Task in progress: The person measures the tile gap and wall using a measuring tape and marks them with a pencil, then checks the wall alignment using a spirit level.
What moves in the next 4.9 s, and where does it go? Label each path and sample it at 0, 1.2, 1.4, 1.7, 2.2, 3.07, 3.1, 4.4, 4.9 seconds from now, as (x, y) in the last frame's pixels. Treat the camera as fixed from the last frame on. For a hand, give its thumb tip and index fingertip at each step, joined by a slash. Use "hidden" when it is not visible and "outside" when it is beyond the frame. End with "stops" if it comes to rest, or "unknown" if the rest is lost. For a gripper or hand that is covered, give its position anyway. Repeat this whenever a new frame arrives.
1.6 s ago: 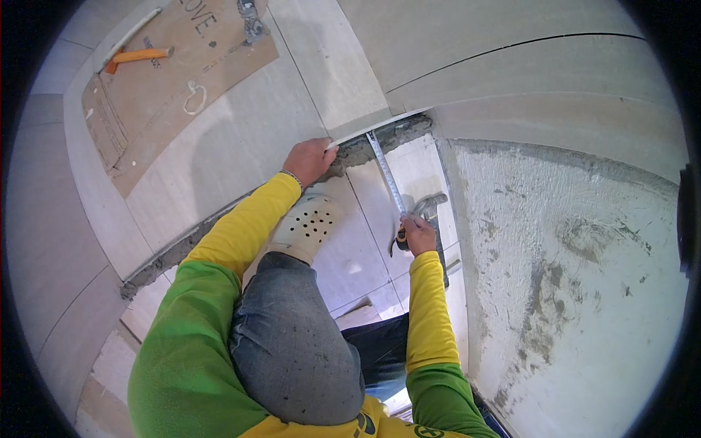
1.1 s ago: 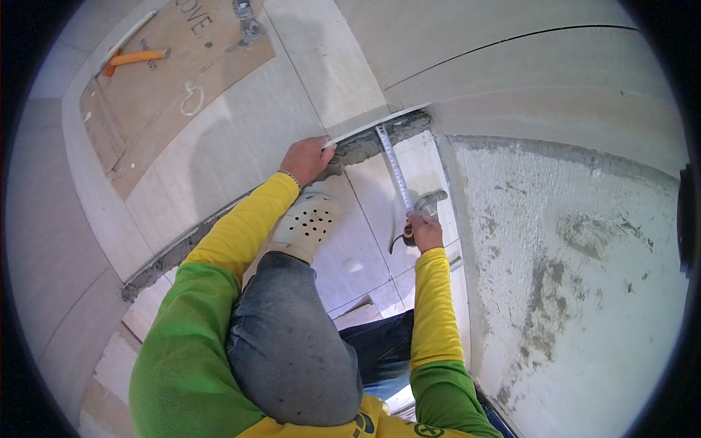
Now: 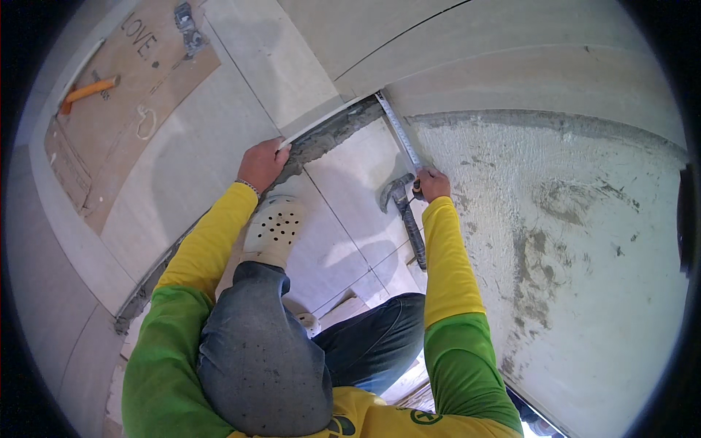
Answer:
yellow and black tape measure: (419, 188) (415, 188) (419, 188) (418, 216) (415, 270) (411, 261) (411, 261) stops
narrow cut tile strip: (331, 114) (332, 118) (339, 120) (329, 121) (342, 121) (259, 138) (255, 137) (291, 128) (319, 123)
left hand: (288, 145)/(284, 138) (286, 144)/(281, 138) (291, 143)/(284, 134) (286, 144)/(279, 136) (286, 142)/(281, 133) (292, 143)/(286, 139) (293, 143)/(286, 139) (295, 141)/(286, 129) (300, 132)/(299, 128)
right hand: (421, 167)/(418, 172) (416, 167)/(414, 171) (422, 165)/(420, 170) (421, 196)/(417, 201) (418, 252)/(413, 252) (410, 243)/(406, 244) (409, 242)/(405, 243) (405, 240)/(400, 240) (406, 245)/(401, 245)

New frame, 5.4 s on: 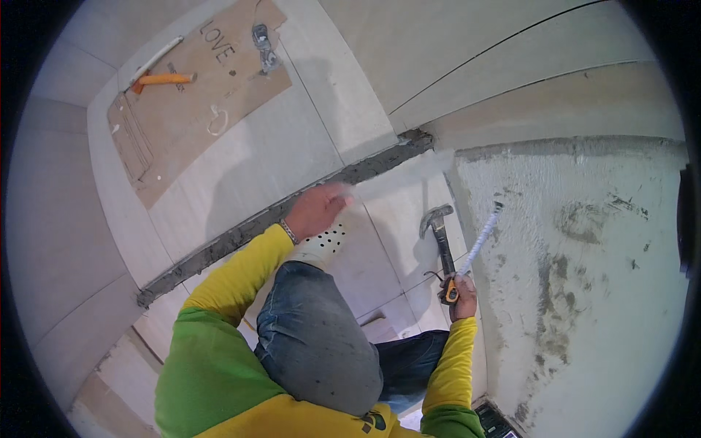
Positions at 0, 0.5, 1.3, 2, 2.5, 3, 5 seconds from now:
yellow and black tape measure: (450, 291) (448, 298) (444, 292) (440, 281) (436, 273) (391, 257) (242, 227)
narrow cut tile strip: (399, 177) (376, 296) stops
left hand: (348, 197)/(350, 188) (368, 277)/(365, 273) (360, 269)/(360, 266) (361, 272)/(360, 265) (371, 271)/(368, 260) (391, 233)/(394, 237) (273, 202)/(261, 211)
right hand: (459, 275)/(451, 275) (457, 281)/(449, 281) (452, 275)/(445, 275) (444, 263)/(439, 265) (434, 252)/(430, 256) (396, 234)/(386, 238) unknown

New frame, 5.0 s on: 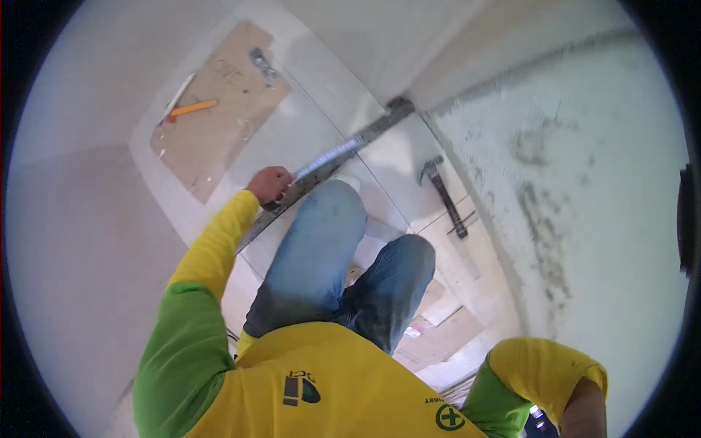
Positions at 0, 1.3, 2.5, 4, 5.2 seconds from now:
yellow and black tape measure: (275, 197) (270, 347) (202, 317) (501, 341) (531, 407)
left hand: (292, 176)/(287, 184) (270, 343)/(266, 334) (198, 297)/(199, 294) (497, 351)/(489, 346) (528, 408)/(525, 402)

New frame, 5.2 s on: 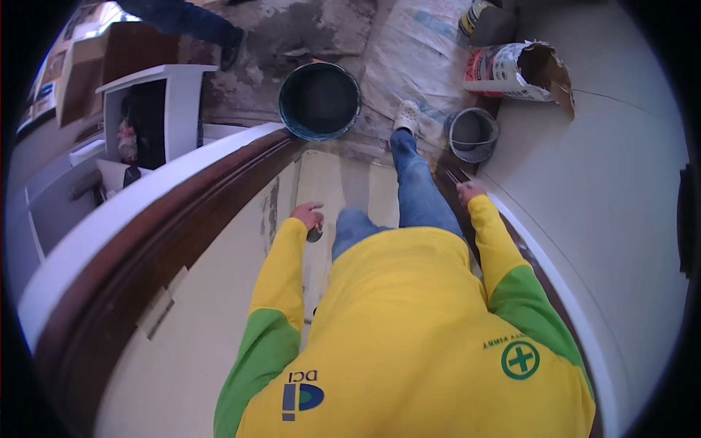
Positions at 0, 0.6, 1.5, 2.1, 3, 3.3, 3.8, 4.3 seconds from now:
yellow and black tape measure: (314, 232) (310, 132) outside hidden hidden hidden hidden (53, 91)
left hand: (322, 216)/(325, 205) (321, 110)/(324, 110) unknown
right hand: (458, 179)/(459, 181) (461, 8)/(464, 14) unknown

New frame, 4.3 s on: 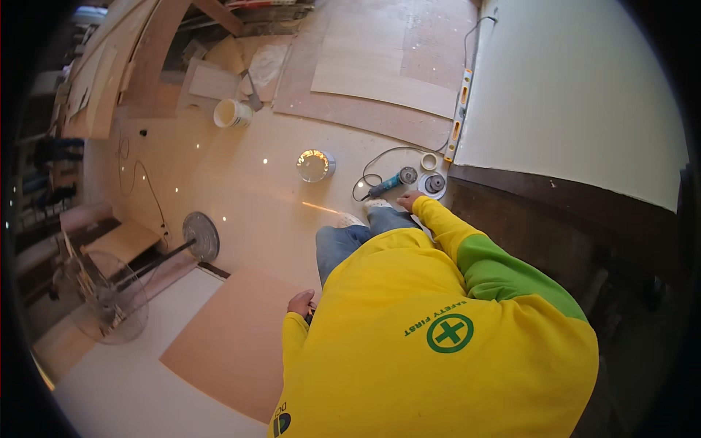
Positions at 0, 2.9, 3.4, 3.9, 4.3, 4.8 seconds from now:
yellow and black tape measure: (309, 315) hidden (246, 81) (296, 128) (293, 132) hidden

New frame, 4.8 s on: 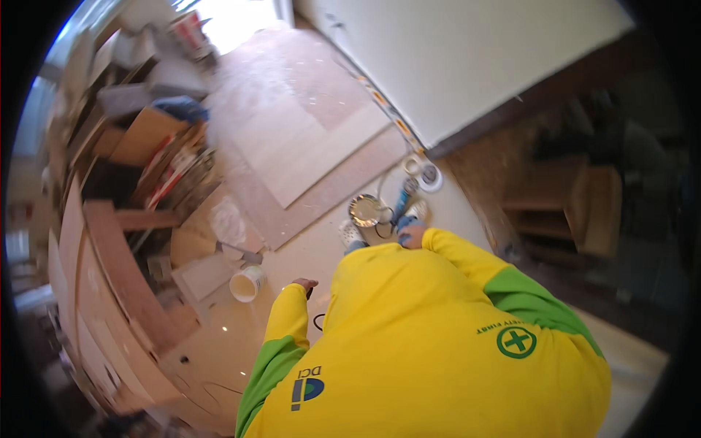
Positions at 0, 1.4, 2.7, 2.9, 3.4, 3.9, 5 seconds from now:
yellow and black tape measure: hidden hidden hidden hidden (589, 91) hidden (627, 146)
left hand: (316, 282)/(311, 288) (501, 169)/(494, 167) (566, 91)/(561, 91) (570, 88)/(566, 87) (590, 92)/(590, 97) (594, 97)/(591, 95) (629, 153)/(627, 151)
right hand: (402, 245)/(401, 236) (517, 244)/(504, 248) (584, 142)/(580, 144) (587, 142)/(583, 143) (588, 132)/(584, 132) (594, 138)/(590, 136) (615, 162)/(613, 160)

